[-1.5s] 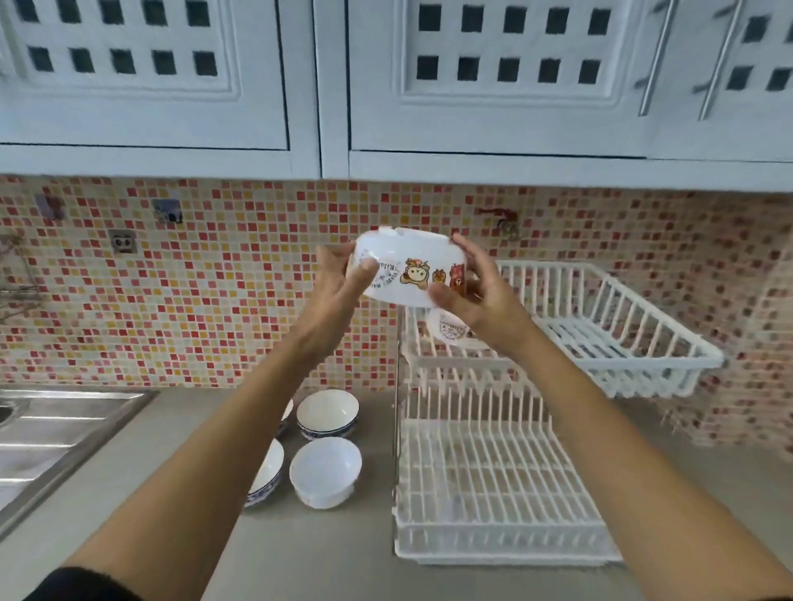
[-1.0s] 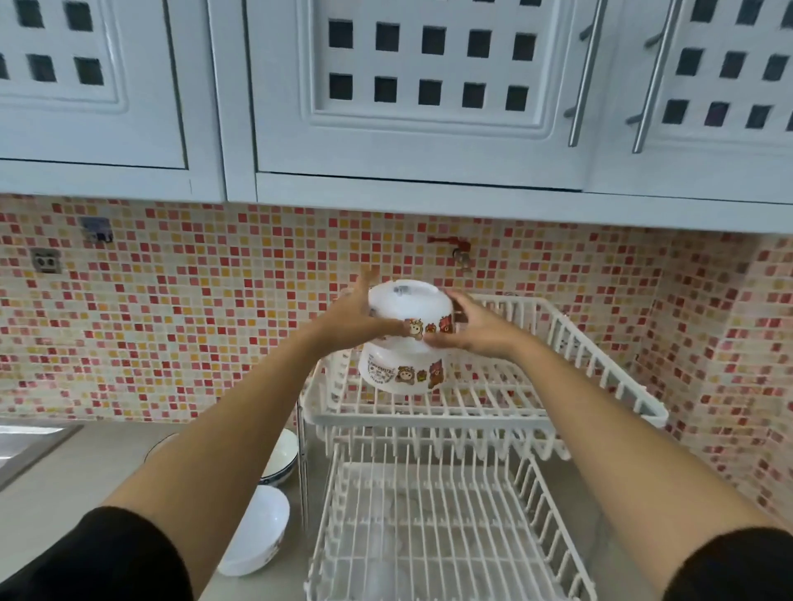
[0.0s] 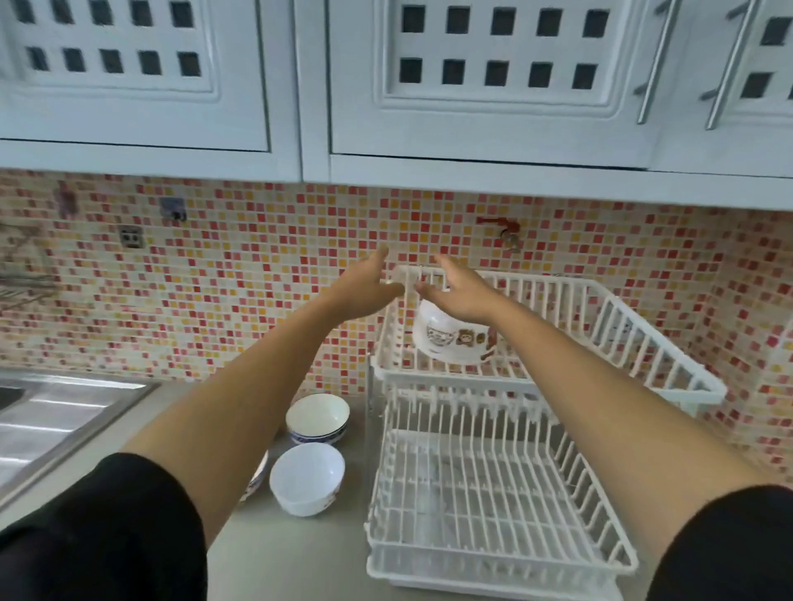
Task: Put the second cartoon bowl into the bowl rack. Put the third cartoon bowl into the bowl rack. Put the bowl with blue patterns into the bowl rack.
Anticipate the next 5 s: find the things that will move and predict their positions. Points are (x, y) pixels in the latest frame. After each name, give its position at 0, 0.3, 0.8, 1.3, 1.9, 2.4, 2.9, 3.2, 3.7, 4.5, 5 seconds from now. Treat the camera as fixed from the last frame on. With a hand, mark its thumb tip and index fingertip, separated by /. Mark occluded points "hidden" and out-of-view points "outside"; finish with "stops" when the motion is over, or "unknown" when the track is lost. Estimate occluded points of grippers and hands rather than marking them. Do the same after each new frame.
white bowl with bear cartoon: (307, 478) (307, 478) (307, 478) (312, 482) (290, 494) (235, 413) (352, 283) (452, 292) (460, 324) (451, 330) (451, 330)
left hand: (398, 284)/(379, 243) (282, 314)/(273, 282) (247, 468)/(246, 457) (282, 501)/(270, 483) (261, 515)/(242, 494) (161, 379)/(187, 373) (318, 300)/(294, 249) (440, 285)/(419, 258) (460, 308)/(428, 299) (404, 273)/(376, 250) (214, 370)/(202, 352)
right hand: (403, 281)/(427, 249) (296, 307)/(325, 275) (305, 449)/(330, 437) (315, 491)/(346, 478) (313, 510)/(324, 462) (252, 404)/(262, 373) (367, 329)/(406, 252) (472, 342)/(505, 256) (482, 372)/(490, 284) (442, 307)/(463, 246) (248, 389)/(280, 342)

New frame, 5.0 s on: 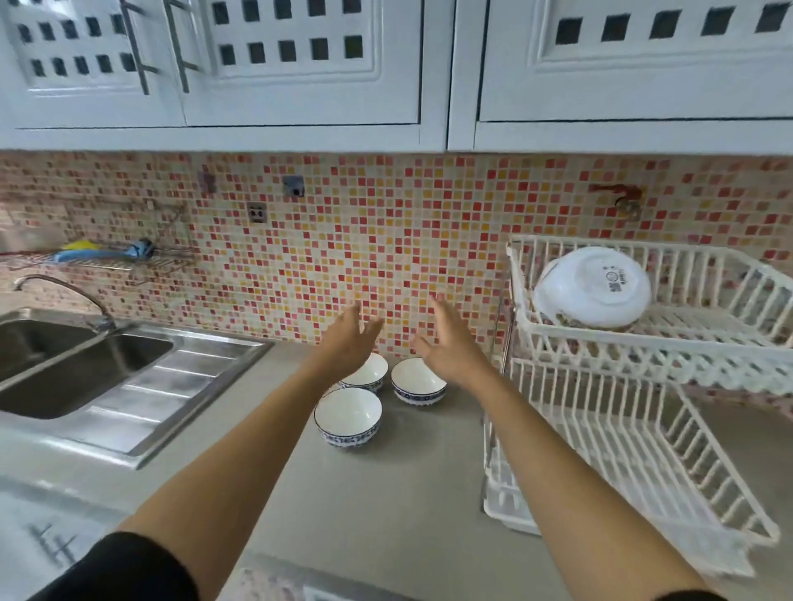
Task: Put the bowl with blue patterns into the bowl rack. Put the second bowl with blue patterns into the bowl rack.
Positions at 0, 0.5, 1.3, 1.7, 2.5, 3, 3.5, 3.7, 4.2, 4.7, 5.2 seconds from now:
blue floral patterned bowl: (348, 416) (348, 416) (347, 414) (341, 369) (616, 197) outside (735, 295) (725, 306) (727, 307) (708, 314) (708, 314)
left hand: (379, 318)/(360, 305) (325, 412)/(309, 413) (311, 427)/(312, 424) (321, 355)/(306, 344) (547, 178)/(535, 186) outside/(748, 178) (721, 329)/(688, 259) (714, 340)/(678, 268) (708, 304)/(707, 241) (603, 220)/(583, 198) (388, 327)/(379, 320)
right hand: (407, 336)/(427, 299) (371, 404)/(395, 389) (376, 427)/(372, 419) (369, 367)/(370, 354) (703, 195)/(650, 185) outside (767, 333)/(721, 264) (761, 344)/(715, 284) (757, 325)/(738, 257) (620, 242)/(623, 205) (421, 326)/(437, 302)

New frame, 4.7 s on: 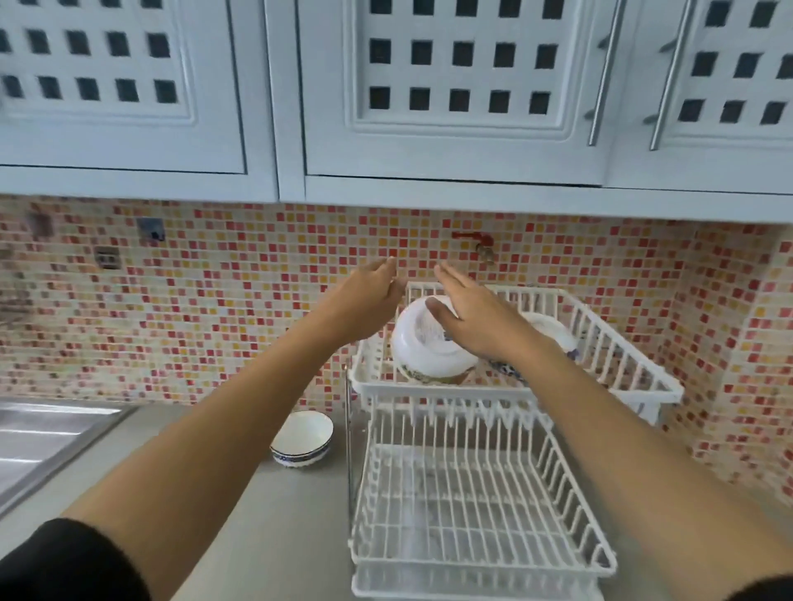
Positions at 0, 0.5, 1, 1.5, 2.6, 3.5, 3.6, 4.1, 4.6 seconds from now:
blue geometric patterned bowl: (301, 439) (301, 439) (301, 439) (296, 439) (146, 391) (504, 279) (524, 290) (546, 319) (537, 335)
left hand: (406, 275)/(396, 252) (206, 396)/(204, 385) (230, 453)/(229, 460) (264, 447)/(250, 445) (48, 336)/(81, 346) (507, 309)/(476, 227) (516, 325)/(491, 234) (547, 348)/(526, 288) (535, 367)/(512, 310)
right hand: (423, 296)/(432, 259) (248, 391)/(274, 359) (294, 444)/(325, 434) (303, 451)/(314, 461) (165, 380)/(182, 382) (540, 329)/(547, 250) (552, 336)/(553, 258) (575, 354)/(568, 299) (564, 368)/(555, 317)

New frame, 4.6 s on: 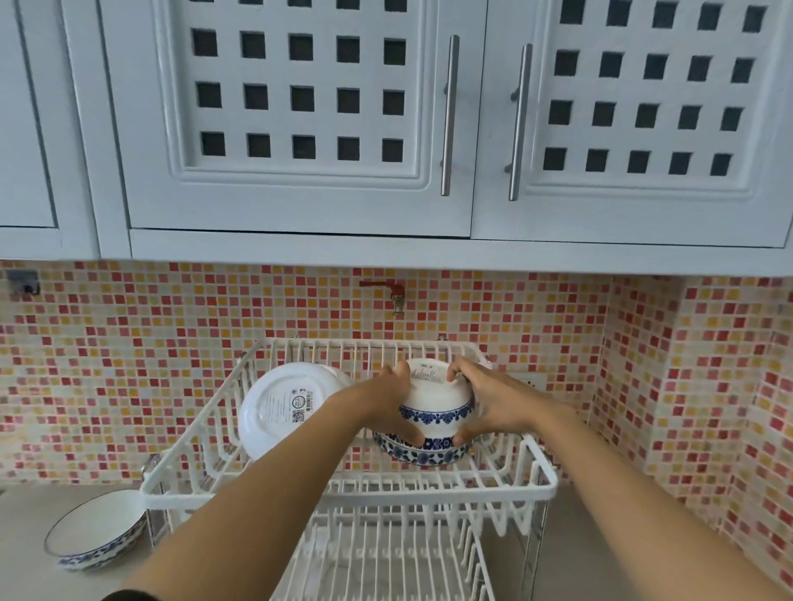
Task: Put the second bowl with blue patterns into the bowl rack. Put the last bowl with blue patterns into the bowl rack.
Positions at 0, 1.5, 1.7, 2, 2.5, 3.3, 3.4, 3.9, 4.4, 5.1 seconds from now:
blue geometric patterned bowl: (430, 403) (417, 412) stops
blue floral patterned bowl: (97, 529) (97, 529) (97, 529) (97, 529) (97, 523) outside outside outside (193, 352) (441, 383)
left hand: (422, 444)/(407, 373) outside outside (4, 552)/outside (63, 543)/(46, 527) outside outside outside (116, 319)/(192, 294) (428, 399)/(404, 338)
right hand: (451, 446)/(447, 383) outside/(49, 457) (41, 532)/(96, 494) (100, 517)/(143, 497) (124, 532)/(146, 526) (49, 548)/(74, 504) (23, 552)/(47, 504) outside (160, 388)/(258, 298) (462, 437)/(470, 334)

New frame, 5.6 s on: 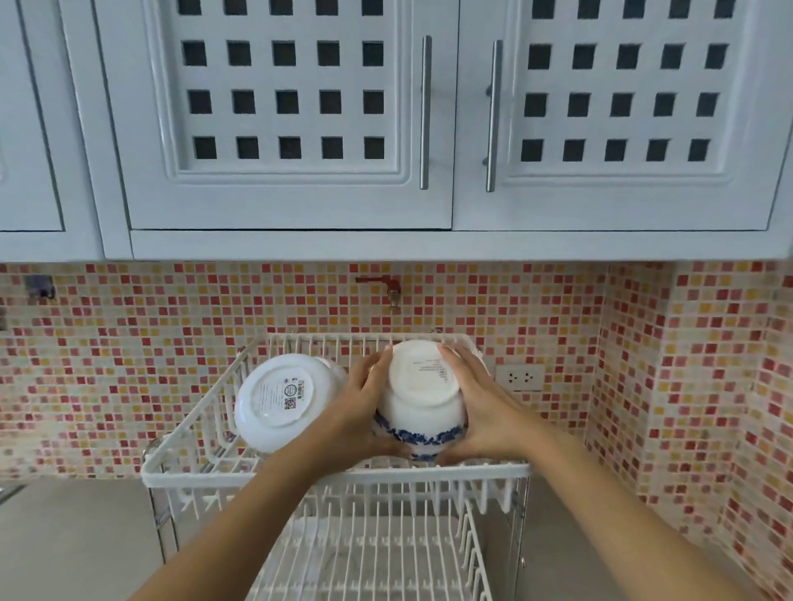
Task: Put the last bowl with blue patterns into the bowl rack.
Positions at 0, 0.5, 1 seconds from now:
left hand: (421, 450)/(394, 343) (411, 457)/(388, 352) (397, 438)/(383, 349)
right hand: (431, 465)/(440, 337) (432, 460)/(434, 342) (446, 452)/(437, 343)

